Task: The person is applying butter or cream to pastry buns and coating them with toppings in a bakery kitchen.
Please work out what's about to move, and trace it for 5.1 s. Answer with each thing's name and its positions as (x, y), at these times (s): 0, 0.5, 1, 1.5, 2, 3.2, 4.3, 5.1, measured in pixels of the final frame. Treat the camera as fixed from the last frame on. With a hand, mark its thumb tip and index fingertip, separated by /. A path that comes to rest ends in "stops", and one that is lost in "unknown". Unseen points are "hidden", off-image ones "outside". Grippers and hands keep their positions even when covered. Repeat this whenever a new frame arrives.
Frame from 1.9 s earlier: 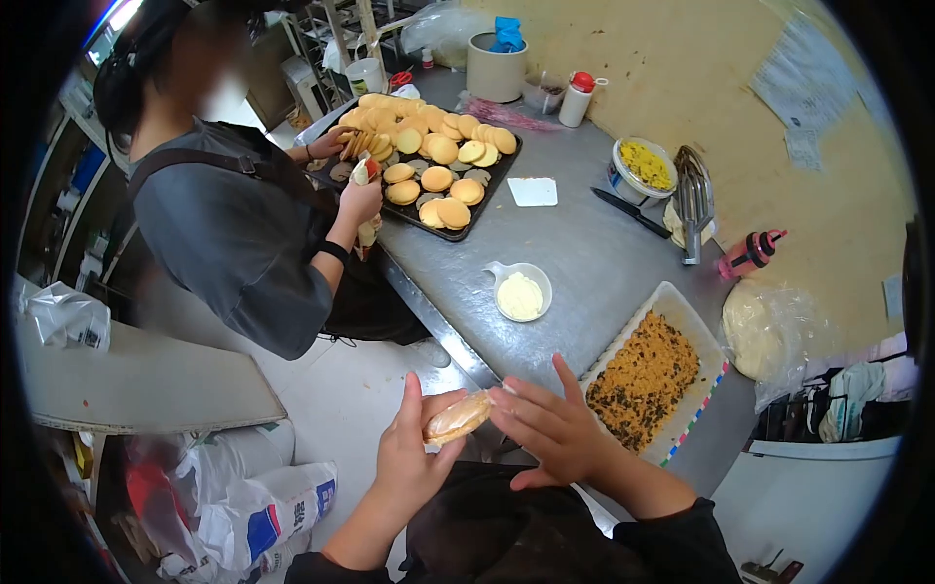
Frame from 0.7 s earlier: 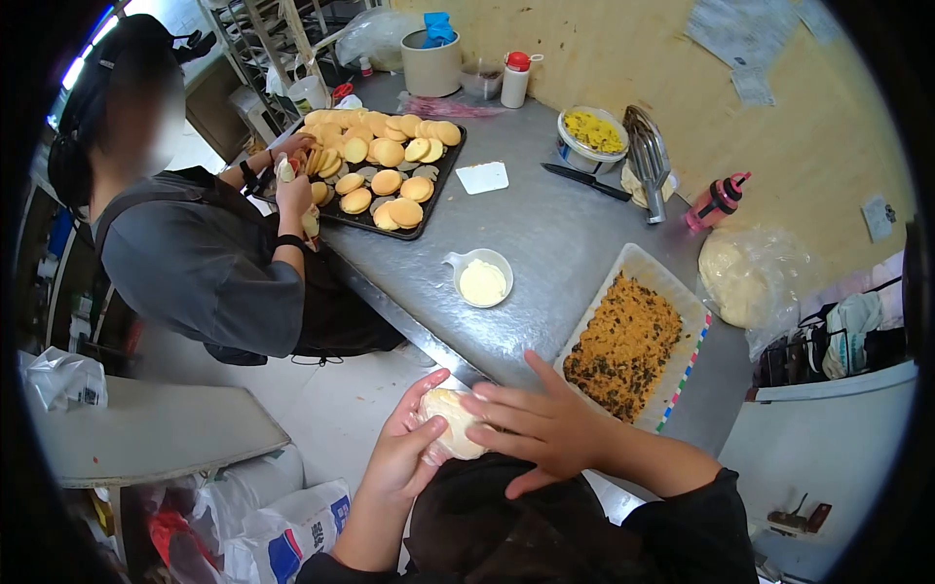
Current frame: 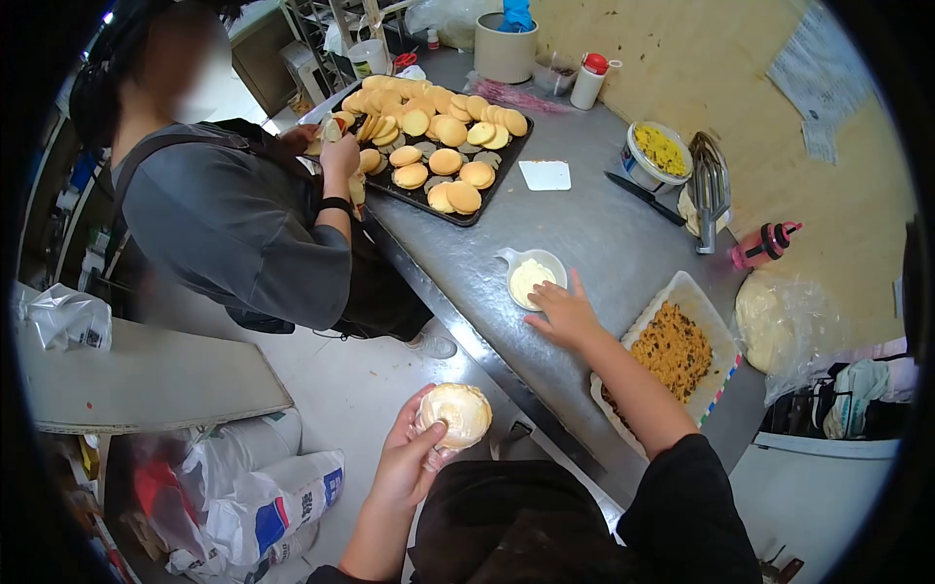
round sandwich bun: (454, 415) (489, 429) (541, 442) (579, 425) (610, 430) (475, 403) (464, 446) (459, 476)
left hand: (441, 423)/(440, 394) (481, 439)/(486, 399) (549, 464)/(555, 405) (576, 449)/(594, 396) (598, 446)/(659, 402) (439, 408)/(493, 381) (459, 473)/(499, 412) (445, 448)/(499, 437)
right hand: (528, 319)/(532, 294) (555, 493)/(538, 429) (604, 529)/(594, 455) (617, 563)/(624, 502) outside/(662, 523) (563, 306)/(573, 273) outside/(505, 538) outside

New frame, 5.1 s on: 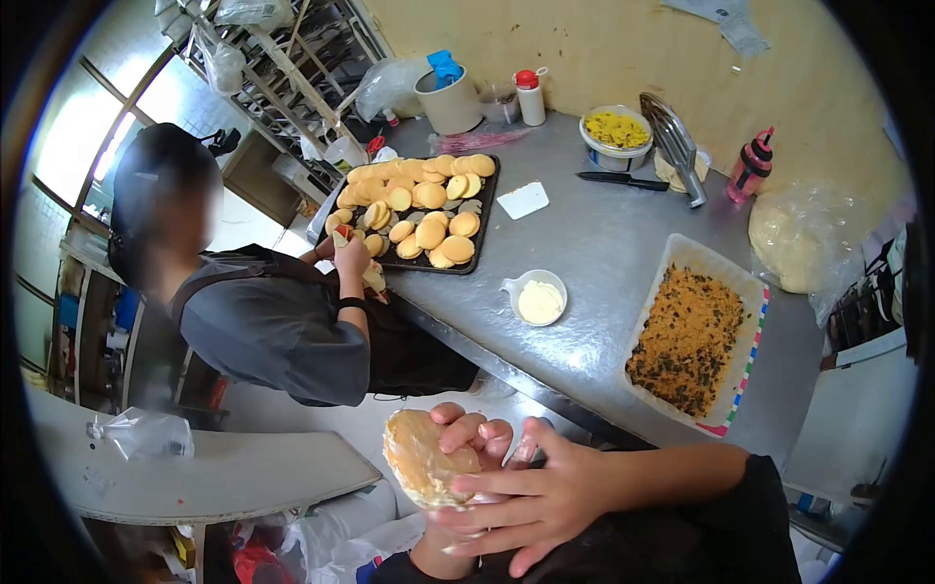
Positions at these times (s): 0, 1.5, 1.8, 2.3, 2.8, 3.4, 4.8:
round sandwich bun: (430, 458) (508, 413) (506, 414) (485, 409) (551, 405) (688, 345) (684, 345)
left hand: (408, 436)/(430, 418) (499, 437)/(477, 401) (502, 436)/(483, 399) (478, 432)/(451, 394) (487, 422)/(484, 383) (574, 381)/(571, 362) (633, 393)/(633, 375)
right hand: (512, 574)/(447, 544) (503, 519)/(480, 442) (512, 514)/(494, 436) (512, 447)/(492, 398) (558, 407)/(553, 393) (703, 333)/(710, 319) (678, 361)/(695, 327)

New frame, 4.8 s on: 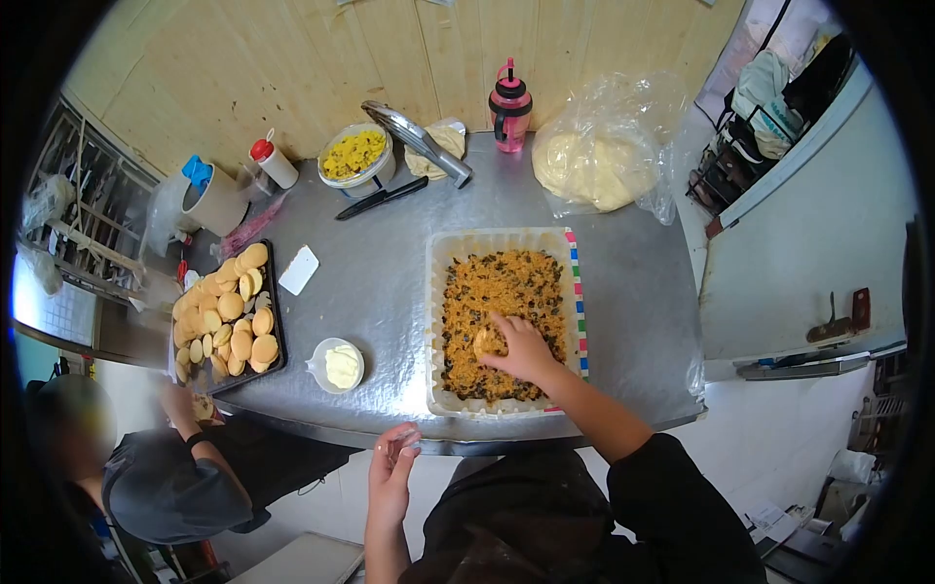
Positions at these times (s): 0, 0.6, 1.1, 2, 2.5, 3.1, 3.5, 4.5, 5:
round sandwich bun: (491, 342) (503, 352) (494, 361) (492, 351) (496, 344) (503, 365) (507, 379) (512, 388) (512, 347)
left hand: (409, 448)/(407, 427) (395, 455)/(395, 434) (393, 461)/(394, 439) (467, 362)/(462, 338) (489, 360)/(483, 333) (480, 357)/(479, 337) (484, 357)/(474, 347) (485, 396)/(495, 378) (476, 356)/(475, 343)
right hand: (490, 363)/(493, 320) (513, 357)/(516, 334) (493, 381)/(496, 347) (494, 324)/(484, 296) (508, 361)/(503, 328) (525, 372)/(514, 341) (527, 352)/(527, 339) (537, 386)/(533, 367) (531, 354)/(534, 340)

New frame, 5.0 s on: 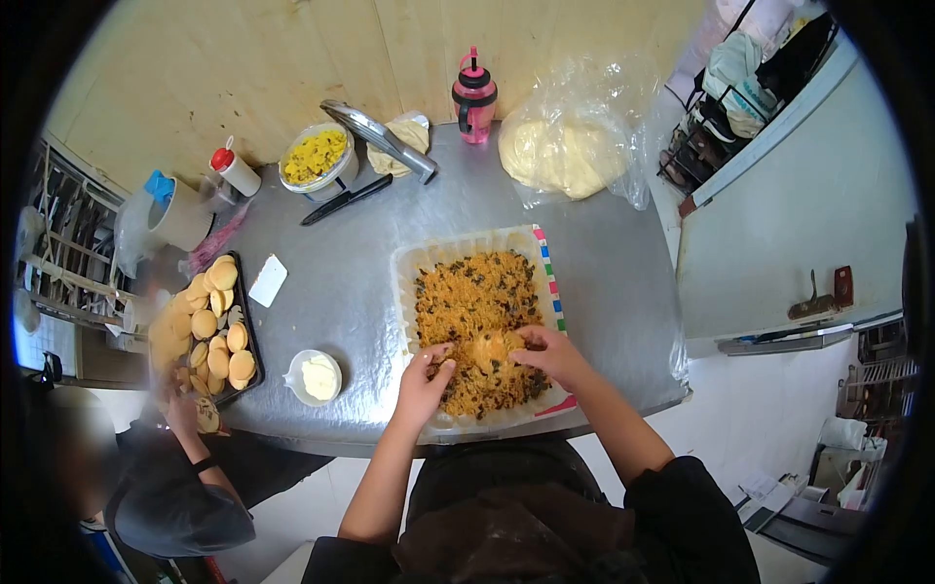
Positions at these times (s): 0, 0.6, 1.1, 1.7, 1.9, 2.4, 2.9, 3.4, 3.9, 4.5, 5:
round sandwich bun: (489, 350) (456, 345) (491, 330) (487, 337) (492, 311) (477, 322) (450, 311) (436, 289) stops
left hand: (453, 362)/(451, 348) (450, 357)/(446, 335) (431, 343)/(444, 333) (463, 371)/(464, 354) (461, 372)/(467, 357) (450, 357)/(449, 335) (441, 319)/(439, 317) (437, 315)/(446, 307) (448, 329)/(475, 329) (426, 330)/(473, 331) (410, 369)/(423, 354)
right hand: (510, 356)/(511, 342) (502, 359)/(510, 349) (487, 350)/(495, 326) (510, 361)/(498, 354) (498, 336)/(498, 311) (475, 341)/(475, 317) (515, 354)/(517, 345) (520, 347)/(530, 336) (493, 363)/(495, 332) (490, 379)/(490, 351) (510, 378)/(518, 362)

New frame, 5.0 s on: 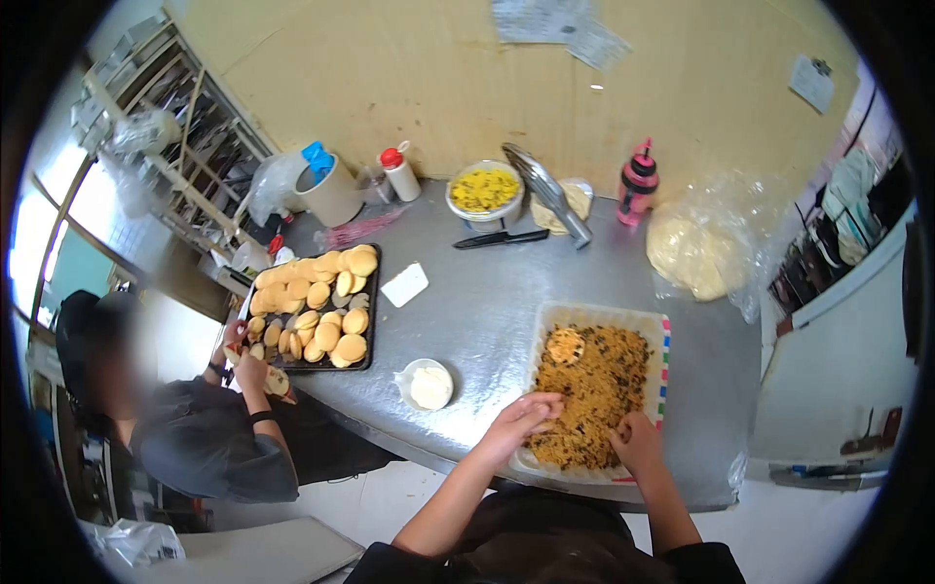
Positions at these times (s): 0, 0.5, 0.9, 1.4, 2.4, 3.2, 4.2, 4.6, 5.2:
round sandwich bun: (351, 347) (351, 347) (354, 338) (367, 449) (419, 440) (526, 421) (529, 431) (538, 429) (523, 437)
left hand: (543, 406)/(553, 397) (346, 348)/(330, 348) (352, 338)/(337, 334) (355, 452)/(360, 441) (382, 442)/(411, 428) (469, 419)/(519, 401) (480, 411)/(538, 391) (491, 413)/(543, 396) (481, 411)/(531, 394)
right hand: (608, 440)/(619, 429) (595, 447)/(609, 420) (587, 429)/(599, 407) (429, 411)/(416, 394) (420, 475)/(401, 450) (523, 516)/(533, 445) (534, 519)/(543, 452) (501, 522)/(511, 447) (519, 535)/(521, 465)

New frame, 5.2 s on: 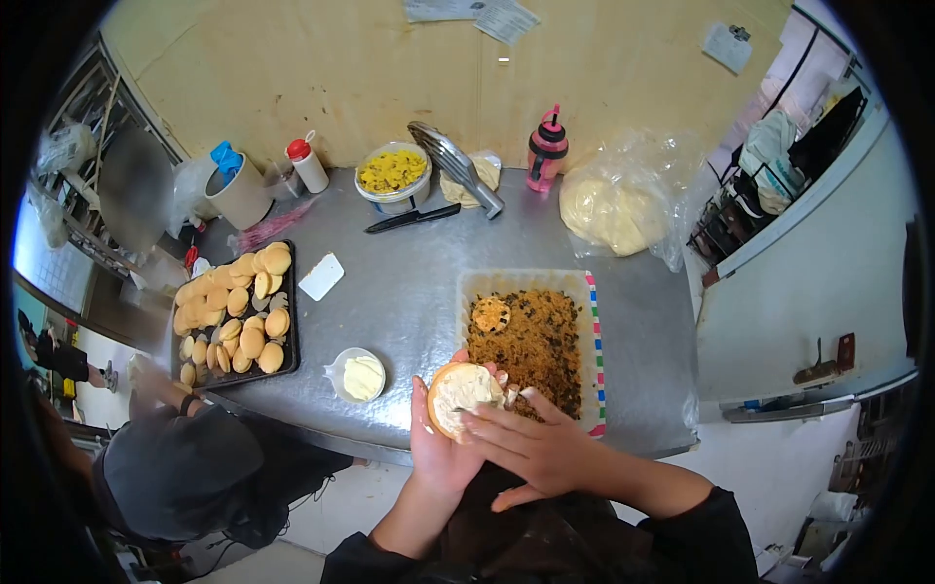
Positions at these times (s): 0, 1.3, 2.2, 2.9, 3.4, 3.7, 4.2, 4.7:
round sandwich bun: (466, 401) (399, 369) (355, 405) (389, 433) (405, 442) (407, 436) (392, 417) (410, 414)
left hand: (417, 380)/(465, 354) (357, 367)/(387, 341) (307, 401)/(338, 363) (337, 423)/(382, 388) (347, 425)/(399, 392) (352, 416)/(404, 388) (345, 403)/(385, 372) (364, 394)/(416, 368)
right hand: (489, 504)/(471, 430) (420, 435)/(386, 371) (412, 470)/(389, 405) (416, 511)/(380, 445) (424, 493)/(389, 435) (456, 511)/(414, 468) (472, 486)/(441, 432) (453, 495)/(417, 426)

